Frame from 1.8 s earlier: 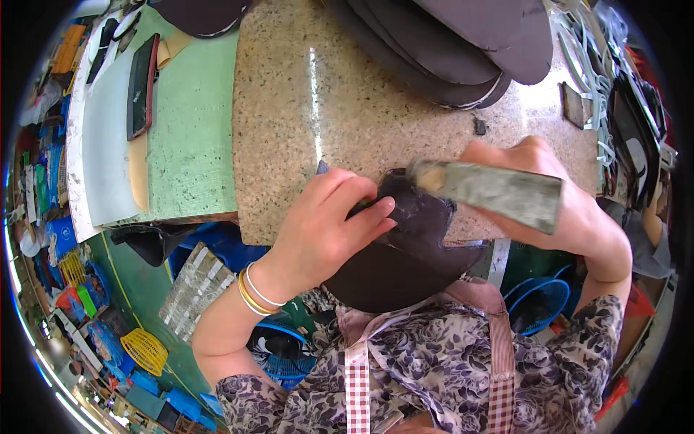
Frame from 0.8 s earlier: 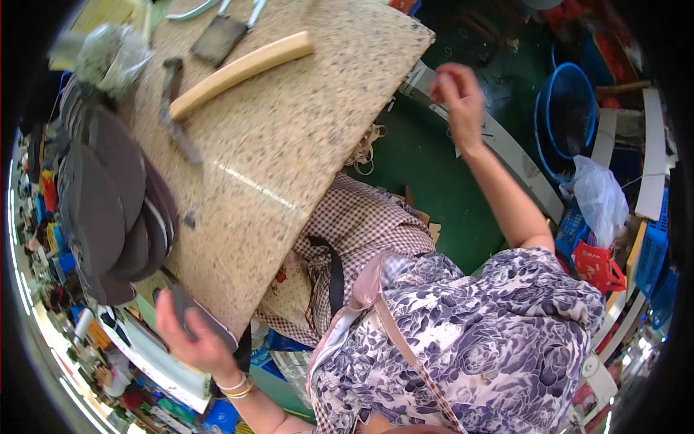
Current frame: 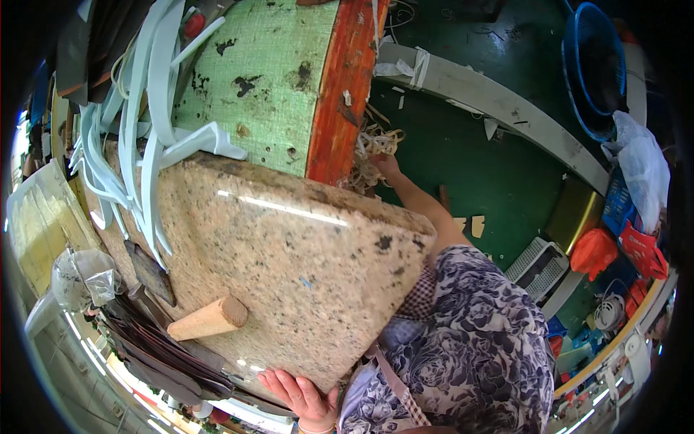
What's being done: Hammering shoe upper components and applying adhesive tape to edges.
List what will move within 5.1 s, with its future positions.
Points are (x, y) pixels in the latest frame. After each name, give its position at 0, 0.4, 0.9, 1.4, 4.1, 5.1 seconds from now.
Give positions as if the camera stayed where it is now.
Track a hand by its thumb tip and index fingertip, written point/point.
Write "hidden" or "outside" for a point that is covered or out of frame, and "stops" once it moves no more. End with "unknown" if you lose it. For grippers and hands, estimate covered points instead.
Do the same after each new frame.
long adhesive tape strip: (374, 150) (400, 198) (383, 312) (357, 292) (373, 316) (349, 319)
left hand: (342, 386)/(298, 374) (324, 335)/(288, 324) (398, 263)/(381, 238) (240, 397)/(245, 386) (202, 389)/(201, 385) outside
right hand: (370, 166)/(372, 158) (458, 196)/(444, 189) (378, 419)/(299, 417) unknown

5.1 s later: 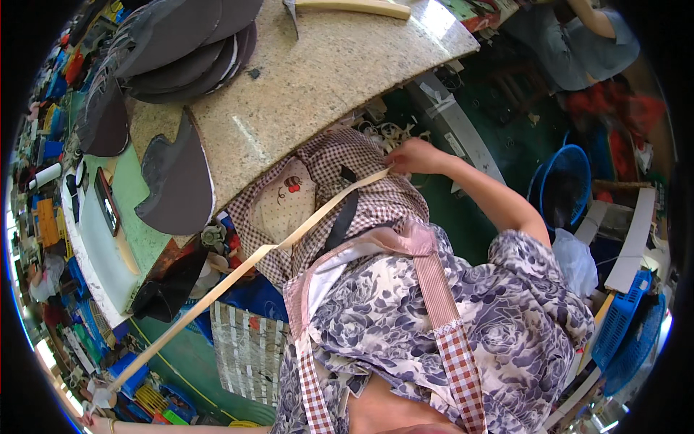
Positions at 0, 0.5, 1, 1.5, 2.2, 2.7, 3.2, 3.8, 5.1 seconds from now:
long adhesive tape strip: (293, 237) (409, 198) (233, 248) (230, 161) (307, 168) (248, 191) (225, 190) (206, 183) (237, 179)
left hand: (64, 369)/(56, 363) (65, 354)/(56, 346) (76, 355)/(55, 331) (102, 199)/(102, 139) (198, 166)/(214, 133) (238, 198)/(236, 177) (207, 197)/(198, 181) (210, 195)/(199, 191) (213, 183)/(222, 184)
right hand: (401, 163)/(389, 149) (541, 88)/(538, 85) (470, 75)/(468, 70) (352, 162)/(348, 182) (418, 178)/(390, 132) (270, 200)/(260, 193) (223, 188)/(218, 181) (222, 183)/(202, 178) (239, 169)/(237, 172)

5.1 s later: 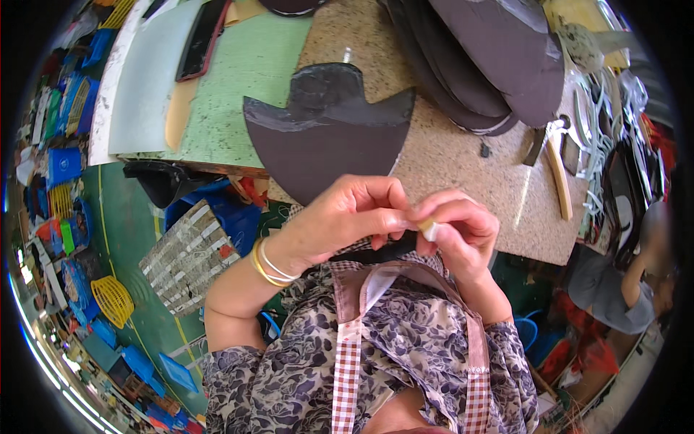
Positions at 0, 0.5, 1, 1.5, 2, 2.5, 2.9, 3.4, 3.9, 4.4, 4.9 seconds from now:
long adhesive tape strip: (427, 228) (567, 273) (414, 183) (411, 191) (409, 193) (409, 195) (405, 197) (402, 202) (399, 210) (396, 196) (389, 192)
dark brown shoe upper: (327, 132) (344, 170) (381, 228) (378, 227) (380, 232) (380, 232) (380, 234) stops
left hand: (403, 201)/(403, 206) (335, 138)/(337, 89) (379, 170)/(395, 131) (374, 163)/(388, 145) (376, 180)/(386, 153) (373, 183)/(387, 145) (368, 174)/(380, 148) (369, 177)/(377, 151) (373, 180)/(374, 150) (364, 177)/(382, 143) (370, 192)/(392, 145)
right hand: (438, 225)/(430, 221) (622, 282)/(620, 266) (426, 185)/(424, 178) (422, 193)/(420, 186) (421, 197)/(419, 188) (421, 199)/(420, 191) (418, 202)/(418, 190) (415, 204)/(417, 194) (415, 210)/(414, 203) (413, 203)/(416, 194) (410, 197)/(414, 190)

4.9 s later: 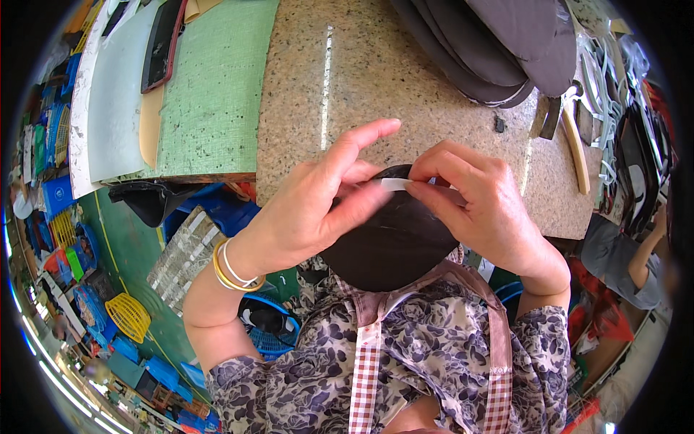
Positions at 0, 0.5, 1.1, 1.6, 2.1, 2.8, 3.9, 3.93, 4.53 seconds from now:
long adhesive tape strip: (396, 184) (413, 192) (443, 202) (540, 202) (580, 248) (449, 161) (487, 172) (485, 175) (552, 139)
dark brown shoe upper: (390, 237) (383, 233) (388, 235) (296, 114) stops
dark brown shoe upper: (518, 22) (518, 22) (518, 22) (518, 22) outside (443, 231) (445, 234) (444, 239) (316, 98)
dark brown shoe upper: (556, 67) (556, 67) (556, 67) (556, 67) (556, 67) (556, 67) (556, 67) (556, 67) (527, 24)
left hand: (374, 188)/(394, 131) (366, 186)/(383, 154) (404, 195)/(396, 180) (279, 47)/outside unknown
right hand: (421, 189)/(425, 180) (444, 212)/(448, 202) (466, 218)/(468, 208) (542, 189)/(550, 186) (620, 237)/(613, 227) (470, 166)/(462, 158) (484, 194)/(489, 192) (482, 196)/(488, 194) (558, 167)/(562, 169)

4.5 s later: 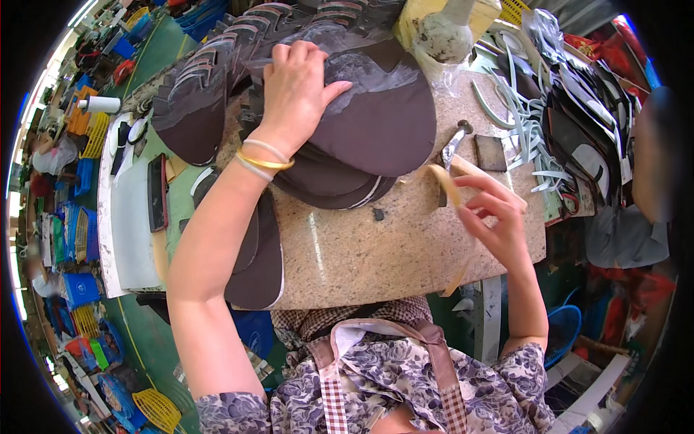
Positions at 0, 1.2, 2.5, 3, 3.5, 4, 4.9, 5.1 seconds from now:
long adhesive tape strip: (450, 193) (371, 257) (424, 180) (500, 215) (439, 243) (331, 256) (382, 263) (379, 266)
dark brown shoe upper: (374, 114) (352, 304) (198, 213) stops
dark brown shoe upper: hidden (342, 130) (342, 130) (364, 165) (364, 269) (344, 294) stops
stack of dark brown shoe uppers: (336, 174) (336, 174) (336, 174) (317, 210) (300, 201) stops
left hand: (340, 74)/(324, 52) (328, 258)/(348, 229) (270, 56)/(259, 31) (323, 122)/(329, 85) (328, 251)/(342, 229) (328, 274)/(339, 219) (329, 267)/(334, 246) (337, 269)/(336, 259)
right hand: (465, 214)/(470, 214) (391, 260)/(388, 262) (404, 100)/(400, 105) (514, 218)/(506, 223) (448, 244)/(438, 234) (345, 253)/(349, 248) (415, 255)/(410, 253) (404, 265)/(401, 265)

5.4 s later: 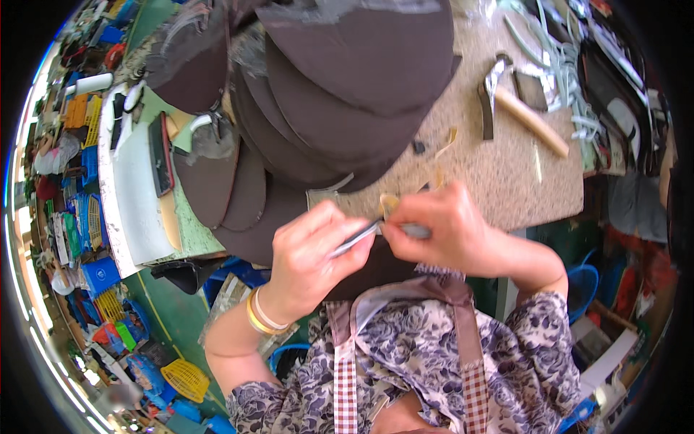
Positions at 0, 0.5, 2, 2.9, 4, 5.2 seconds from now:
long adhesive tape strip: (396, 212) (590, 193) (434, 212) (554, 196) (425, 83) (420, 167)
dark brown shoe upper: (371, 266) (232, 194) (232, 194) (232, 194) hidden hidden
dark brown shoe upper: (363, 54) (369, 55) (379, 254) (199, 182) stops
dark brown shoe upper: (342, 130) (342, 130) (342, 130) (342, 130) (348, 123) (365, 262)
left hand: (359, 234)/(356, 221) (324, 6)/outside (362, 209)/(363, 185) (253, 61)/(242, 14) (323, 78)/(325, 61) (349, 230)/(363, 164)
right hand: (398, 227)/(407, 220) (617, 187)/(606, 185) (462, 212)/(456, 213) (585, 177)/(576, 172) (421, 65)/(412, 68) (381, 226)/(379, 219)

